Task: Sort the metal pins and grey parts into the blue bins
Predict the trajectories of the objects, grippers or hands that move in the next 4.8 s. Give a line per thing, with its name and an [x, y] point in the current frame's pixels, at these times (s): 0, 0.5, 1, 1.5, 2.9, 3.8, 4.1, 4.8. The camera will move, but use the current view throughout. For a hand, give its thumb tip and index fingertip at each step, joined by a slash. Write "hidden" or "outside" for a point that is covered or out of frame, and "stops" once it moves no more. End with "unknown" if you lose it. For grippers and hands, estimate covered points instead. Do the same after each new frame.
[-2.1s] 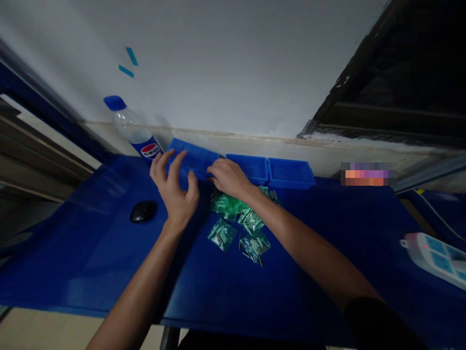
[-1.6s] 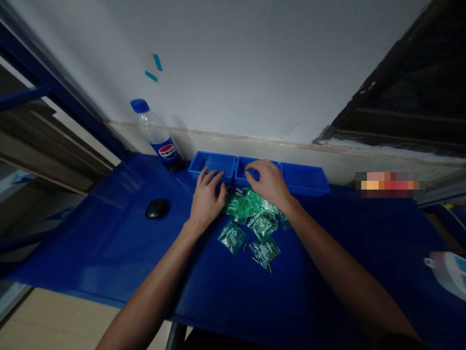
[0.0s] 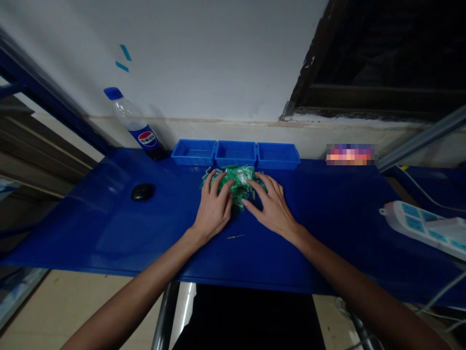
small green plastic bag: hidden hidden hidden hidden hidden [262, 191] [263, 191] [264, 180]
left hand: [229, 195]/[236, 182] [227, 176]/[233, 168] [228, 173]/[233, 171] [226, 175]/[232, 175] [231, 182]/[239, 178] [238, 186]/[247, 179] [238, 186]/[247, 179] [243, 183]/[248, 176]
right hand: [243, 205]/[244, 182] [235, 206]/[233, 176] [238, 204]/[234, 176] [247, 201]/[235, 177] [264, 176]/[266, 179] [259, 189]/[270, 180] [260, 189]/[270, 180] [262, 184]/[267, 174]

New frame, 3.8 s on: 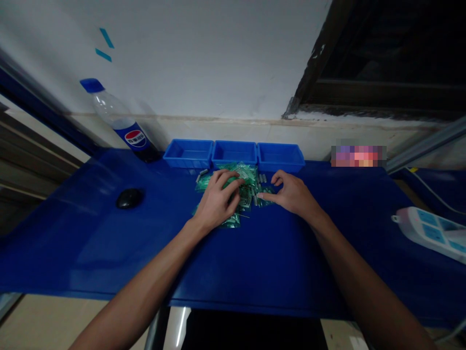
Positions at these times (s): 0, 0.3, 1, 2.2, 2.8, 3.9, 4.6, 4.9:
small green plastic bag: [264, 196] [264, 196] [266, 185] [191, 148] hidden hidden hidden hidden
small green plastic bag: hidden hidden hidden [225, 167] [222, 155] [186, 150] hidden hidden
small green plastic bag: hidden hidden hidden hidden hidden [234, 169] [219, 147] [193, 148]
left hand: [237, 192]/[248, 184] [237, 192]/[247, 184] [243, 189]/[248, 181] [219, 158]/[220, 163] [217, 156]/[216, 161] [227, 170]/[231, 162] [216, 152]/[215, 154] [202, 147]/[203, 141]
right hand: [260, 194]/[273, 184] [262, 195]/[272, 184] [264, 190]/[270, 178] [237, 167]/[234, 168] [230, 152]/[233, 153] [242, 171]/[247, 165] [246, 165]/[251, 162] [251, 176]/[259, 171]

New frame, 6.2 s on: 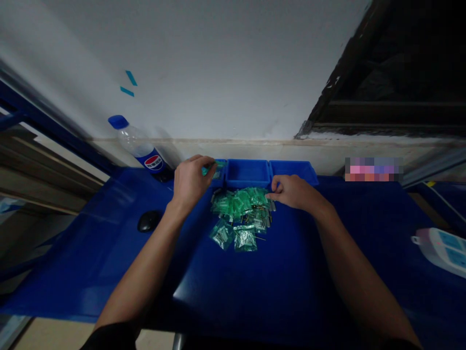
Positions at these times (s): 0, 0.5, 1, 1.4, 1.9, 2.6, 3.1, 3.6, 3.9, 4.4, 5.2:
small green plastic bag: [214, 169] [204, 173] hidden hidden hidden hidden hidden hidden hidden hidden hidden
small green plastic bag: hidden [258, 197] [264, 194] [260, 182] [212, 170] [203, 173] hidden hidden hidden hidden hidden
small green plastic bag: hidden hidden hidden hidden [251, 196] [262, 185] [223, 170] [217, 175] hidden hidden hidden
small green plastic bag: hidden hidden hidden hidden hidden hidden hidden [245, 201] [245, 201] [258, 184] [219, 169]
left hand: [216, 166]/[217, 165] [247, 195]/[249, 187] [253, 207]/[257, 199] [254, 184]/[253, 182] [215, 170]/[217, 167] [248, 189]/[249, 178] [225, 171]/[227, 168] [224, 175]/[227, 171] [229, 176]/[231, 174] [239, 181]/[241, 176] [221, 171]/[224, 168]
right hand: [268, 196]/[274, 192] [269, 194]/[273, 191] [273, 187]/[275, 182] [269, 182]/[276, 175] [260, 194]/[267, 193] [266, 180]/[272, 178] [256, 189]/[262, 187] [253, 195]/[258, 193] [252, 197]/[256, 194] [266, 181]/[269, 180] [254, 187]/[259, 186]

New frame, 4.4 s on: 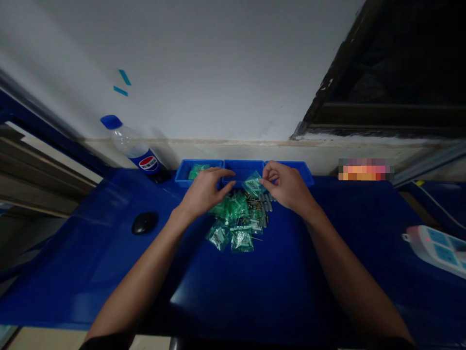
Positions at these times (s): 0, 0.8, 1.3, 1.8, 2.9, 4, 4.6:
small green plastic bag: [242, 240] [242, 240] [242, 240] [242, 240] [242, 240] [243, 237] [245, 195]
small green plastic bag: [254, 185] [215, 170] [199, 169] hidden hidden hidden hidden
small green plastic bag: hidden hidden [252, 220] [254, 221] [250, 193] [203, 174] hidden
left hand: [235, 182]/[237, 177] [217, 172]/[221, 169] [225, 183]/[228, 181] [229, 212]/[234, 209] [243, 194]/[245, 192] [223, 220]/[224, 219] [243, 199]/[240, 200]
right hand: [262, 182]/[265, 181] [250, 188]/[255, 186] [251, 193]/[255, 192] [257, 219]/[260, 210] [250, 199]/[256, 191] [248, 229]/[253, 219] [254, 195]/[263, 191]

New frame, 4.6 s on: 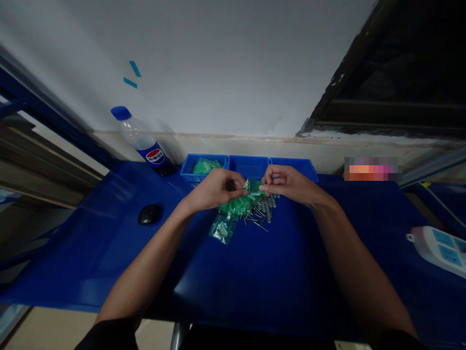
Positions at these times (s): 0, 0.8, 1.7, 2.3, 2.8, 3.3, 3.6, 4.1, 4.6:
small green plastic bag: hidden [247, 196] [214, 166] [209, 164] hidden hidden hidden hidden hidden
small green plastic bag: hidden hidden [241, 201] [243, 200] [247, 181] [225, 169] [214, 168] [207, 163] hidden
small green plastic bag: hidden hidden hidden hidden hidden [231, 207] [229, 206] [231, 207] [243, 190]
left hand: [249, 193]/[245, 194] [241, 186]/[242, 179] [215, 166]/[217, 162] [236, 185]/[237, 179] [243, 184]/[244, 180] [223, 171]/[226, 171] [220, 177]/[221, 173] [232, 189]/[236, 182] [239, 188]/[243, 181]
right hand: [259, 189]/[269, 185] [249, 189]/[254, 185] [245, 206]/[246, 195] [248, 205]/[249, 193] [250, 188]/[255, 184] [246, 192]/[248, 189] [235, 211]/[237, 198] [233, 216]/[236, 200] [246, 194]/[247, 180]

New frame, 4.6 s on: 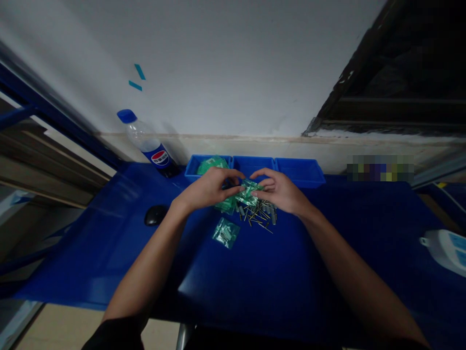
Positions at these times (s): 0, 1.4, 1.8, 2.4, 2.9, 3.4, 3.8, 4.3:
small green plastic bag: [226, 232] [249, 193] [250, 188] [212, 167] hidden hidden hidden hidden
small green plastic bag: [248, 192] [213, 162] hidden hidden hidden hidden hidden hidden
small green plastic bag: hidden [225, 202] [225, 202] [225, 202] [225, 202] [227, 200] [246, 185] [210, 164]
left hand: [244, 189]/[247, 182] [245, 187]/[246, 182] [246, 189]/[247, 184] [209, 170]/[213, 169] [218, 194]/[224, 189] [223, 196]/[231, 197] [242, 186]/[247, 179] [206, 164]/[209, 158]
right hand: [250, 195]/[251, 181] [247, 197]/[255, 185] [253, 191]/[260, 178] [251, 190]/[253, 183] [247, 195]/[248, 191] [246, 195]/[247, 192] [247, 192]/[251, 191] [250, 184]/[249, 184]

